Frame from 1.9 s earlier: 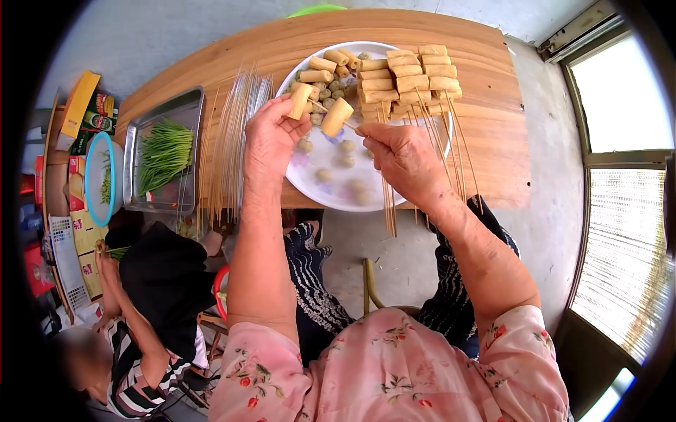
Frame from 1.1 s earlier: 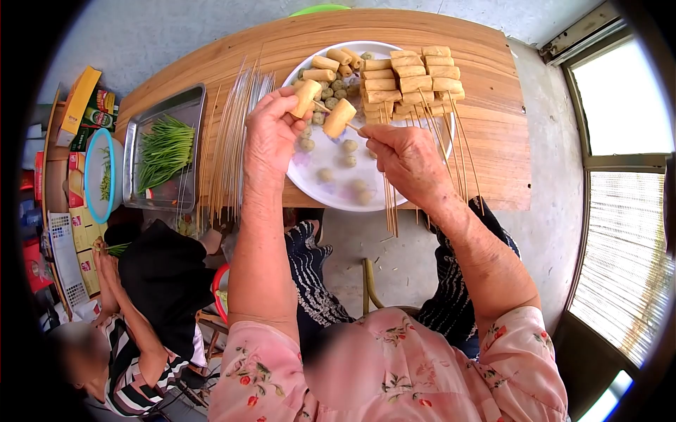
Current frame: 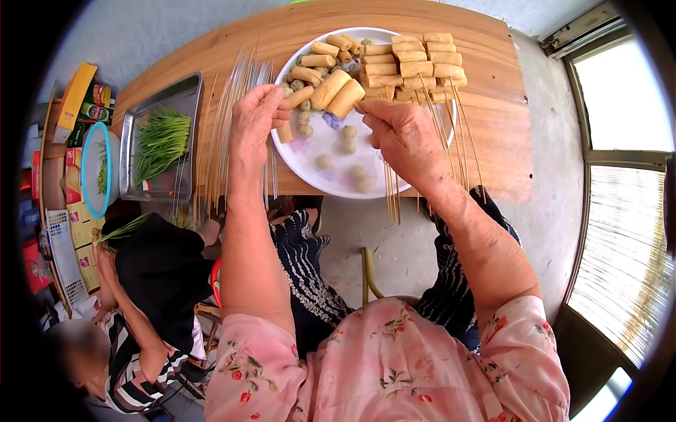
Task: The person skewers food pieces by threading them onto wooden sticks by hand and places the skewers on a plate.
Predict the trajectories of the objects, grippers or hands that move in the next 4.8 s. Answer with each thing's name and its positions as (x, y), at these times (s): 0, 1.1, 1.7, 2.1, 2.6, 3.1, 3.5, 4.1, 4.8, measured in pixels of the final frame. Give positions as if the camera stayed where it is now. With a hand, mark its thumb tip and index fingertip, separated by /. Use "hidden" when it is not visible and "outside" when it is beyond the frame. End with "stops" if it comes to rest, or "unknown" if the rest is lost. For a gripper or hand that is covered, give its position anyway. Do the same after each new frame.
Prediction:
wooden skewer: (361, 109) (356, 122) (353, 124) (353, 121) (357, 123) (372, 106) (372, 108) (363, 114) (363, 115)
yellow tofu roll: (345, 98) (340, 114) (338, 115) (338, 112) (344, 115) (359, 95) (359, 98) (349, 106) (348, 106)
yellow tofu roll: (330, 90) (323, 108) (321, 108) (322, 104) (329, 107) (344, 85) (343, 90) (334, 97) (334, 97)
yellow tofu roll: (284, 130) (279, 103) (292, 94) (308, 96) (317, 98) (331, 74) (331, 80) (319, 89) (318, 89)
yellow tofu roll: (299, 97) (299, 97) (299, 97) (299, 97) (300, 96) (300, 96) (301, 95) (297, 79) (306, 80)
left hand: (284, 92)/(284, 91) (272, 100)/(273, 93) (283, 91)/(282, 83) (299, 91)/(295, 81) (310, 95)/(309, 86) (288, 94)/(283, 83) (299, 101)/(290, 92) (288, 77)/(294, 80) (297, 82)/(306, 81)
right hand: (365, 116)/(360, 107) (366, 129)/(358, 119) (364, 131)/(357, 124) (362, 131)/(360, 130) (358, 125)/(360, 131) (375, 109)/(374, 109) (379, 111)/(378, 115) (372, 120)/(375, 125) (369, 122)/(372, 127)

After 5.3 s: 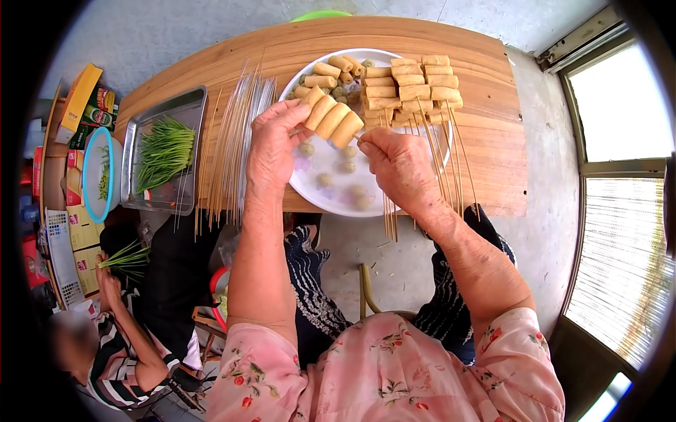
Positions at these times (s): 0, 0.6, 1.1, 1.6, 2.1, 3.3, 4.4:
wooden skewer: (360, 139) (361, 143) (361, 156) (391, 141) (392, 138) (395, 143) (395, 143)
yellow tofu roll: (346, 130) (348, 133) (338, 117) (383, 97) stops
yellow tofu roll: (333, 120) (335, 123) (328, 105) (380, 86) stops
yellow tofu roll: (320, 112) (325, 114) (321, 93) (378, 76) stops
yellow tofu roll: (311, 100) (317, 101) (316, 83) (375, 67) stops
left hand: (303, 104)/(308, 104) (308, 105)/(314, 101) (300, 88)/(307, 84) (317, 96)/(322, 94) (302, 97)/(308, 95) (230, 168)/(230, 170) (231, 167)/(232, 171)
right hand: (364, 144)/(367, 146) (360, 144)/(362, 148) (376, 179)/(376, 179) (390, 150)/(391, 162) (390, 148)/(396, 153) (320, 230)/(323, 224) (314, 222)/(321, 221)

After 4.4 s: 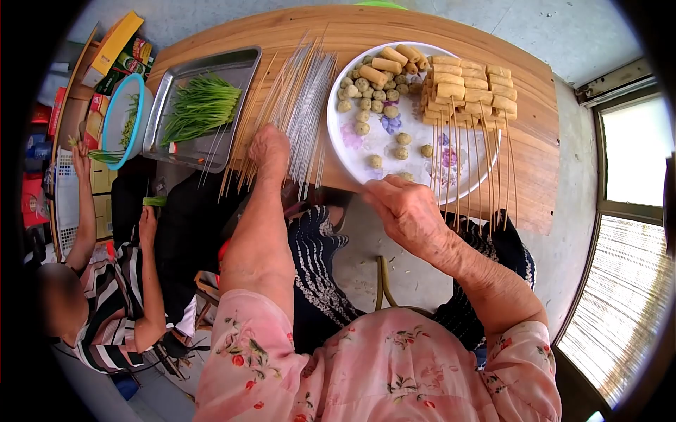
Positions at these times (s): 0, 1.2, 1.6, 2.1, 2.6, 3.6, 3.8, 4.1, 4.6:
wooden skewer: hidden (458, 129) (462, 118) (466, 113) (415, 118) (421, 123) (422, 125) (424, 125) (429, 123)
yellow tofu roll: (373, 75) (404, 64) (397, 66) (377, 68) (352, 64) (368, 60) (371, 59) (378, 60) (403, 66)
yellow tofu roll: hidden hidden hidden hidden (345, 54) (353, 47) (355, 46) (361, 47) (383, 52)
left hand: (276, 131)/(274, 137) (385, 78)/(384, 61) (381, 75)/(383, 55) (379, 82)/(373, 63) (347, 59)/(351, 57) (357, 53)/(356, 49) (359, 53)/(360, 49) (366, 53)/(364, 50) (387, 58)/(389, 55)
right hand: (372, 198)/(378, 197) (466, 122)/(458, 119) (466, 122)/(456, 119) (470, 111)/(461, 109) (425, 133)/(416, 125) (434, 138)/(424, 130) (434, 139)/(425, 132) (433, 141)/(426, 133) (435, 136)/(429, 128)

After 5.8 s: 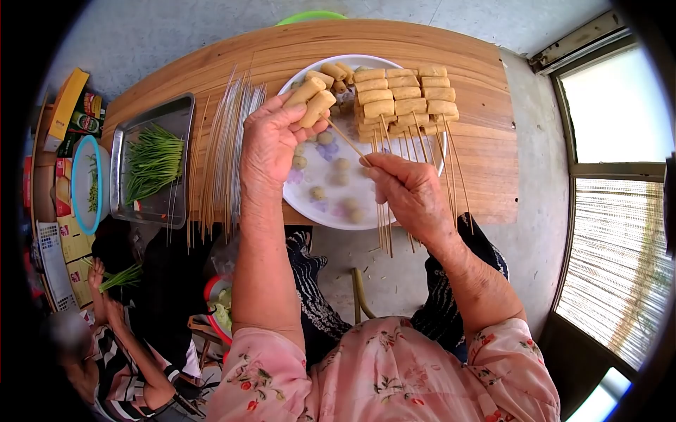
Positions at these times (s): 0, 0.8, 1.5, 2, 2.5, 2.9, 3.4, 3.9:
wooden skewer: (363, 158) (364, 156) (400, 140) (421, 130) (375, 155) (365, 159) (367, 159) hidden
yellow tofu roll: (316, 109) (331, 115) (378, 95) (405, 87) (347, 127) (334, 132) (336, 131) hidden
yellow tofu roll: (304, 94) (321, 99) (375, 80) (402, 71) (335, 113) (323, 121) (323, 119) hidden
yellow tofu roll: (320, 78) (320, 78) (320, 78) (324, 83) (298, 92) (298, 100) (311, 107) (309, 105)
left hand: (300, 103)/(309, 90) (313, 96)/(327, 94) (297, 94)/(290, 87) (317, 87)/(317, 73) (290, 94)/(295, 93) (287, 101)/(295, 96) (300, 106)/(311, 103) (300, 99)/(313, 97)
right hand: (371, 171)/(365, 164) (371, 169)/(363, 160) (402, 143)/(390, 139) (422, 135)/(411, 130) (385, 164)/(378, 163) (374, 168)/(367, 169) (374, 167)/(369, 163) unknown

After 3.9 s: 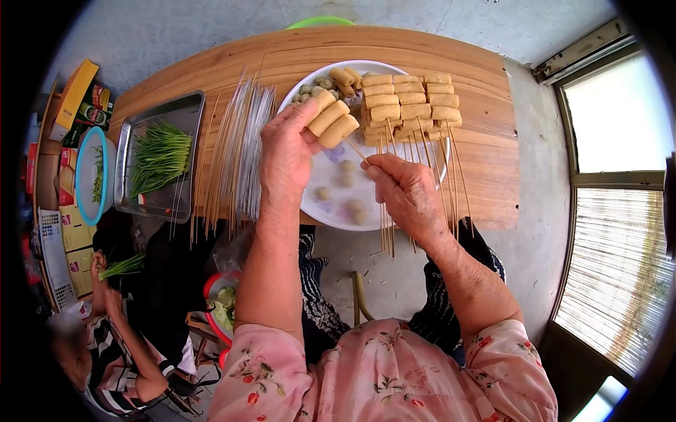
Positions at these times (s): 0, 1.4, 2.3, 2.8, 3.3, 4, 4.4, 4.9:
wooden skewer: hidden hidden hidden hidden (405, 137) (441, 155) (422, 161) (418, 143)
yellow tofu roll: (318, 107) (407, 78) stops
yellow tofu roll: hidden hidden hidden hidden hidden hidden (325, 56) (282, 46)
yellow tofu roll: hidden hidden hidden hidden hidden hidden (315, 63) (270, 56)
yellow tofu roll: hidden hidden hidden hidden hidden hidden (325, 65) (275, 69)
left hand: (310, 100)/(322, 99) (300, 96)/(307, 98) (233, 171)/(231, 170) (227, 172)/(225, 175) (331, 177)/(330, 173) (337, 91)/(354, 63) (329, 69)/(317, 52) (267, 45)/(278, 38)

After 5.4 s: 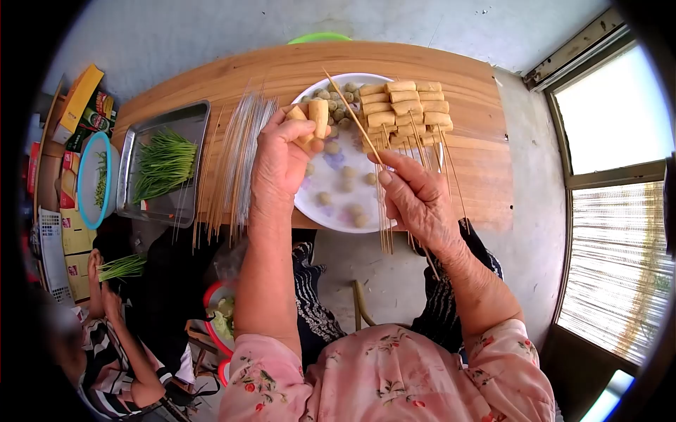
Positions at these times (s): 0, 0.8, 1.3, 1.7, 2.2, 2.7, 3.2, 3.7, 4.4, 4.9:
wooden skewer: (381, 166) (374, 183) (376, 186) (378, 180) (377, 186) (377, 189) (378, 186) (380, 176) (378, 189) (374, 190)
yellow tofu roll: (318, 117) (299, 119) (319, 126) (333, 129) (326, 136) (326, 141) (333, 140) (345, 138) (336, 148) (334, 151)
yellow tofu roll: (299, 121) (273, 120) (292, 123) (298, 117) (299, 116) (302, 119) (321, 128) (332, 129) (322, 140) (321, 141)
yellow tofu roll: (307, 141) (279, 146) (295, 146) (291, 142) (280, 139) (280, 140) (296, 146) (293, 123) (297, 124) (307, 127)
left hand: (310, 121)/(310, 105) (286, 121)/(282, 110) (308, 127)/(300, 109) (305, 119)/(301, 110) (295, 122)/(294, 112) (296, 123)/(295, 116) (314, 129)/(318, 126) (308, 128)/(307, 111) (290, 114)/(301, 116) (300, 116)/(310, 118)
right hand: (381, 178)/(374, 161) (385, 199)/(374, 181) (379, 198)/(372, 181) (381, 193)/(375, 176) (382, 199)/(372, 180) (380, 201)/(371, 182) (381, 195)/(371, 178) (383, 188)/(375, 173) (380, 200)/(371, 183) (378, 201)/(369, 185)

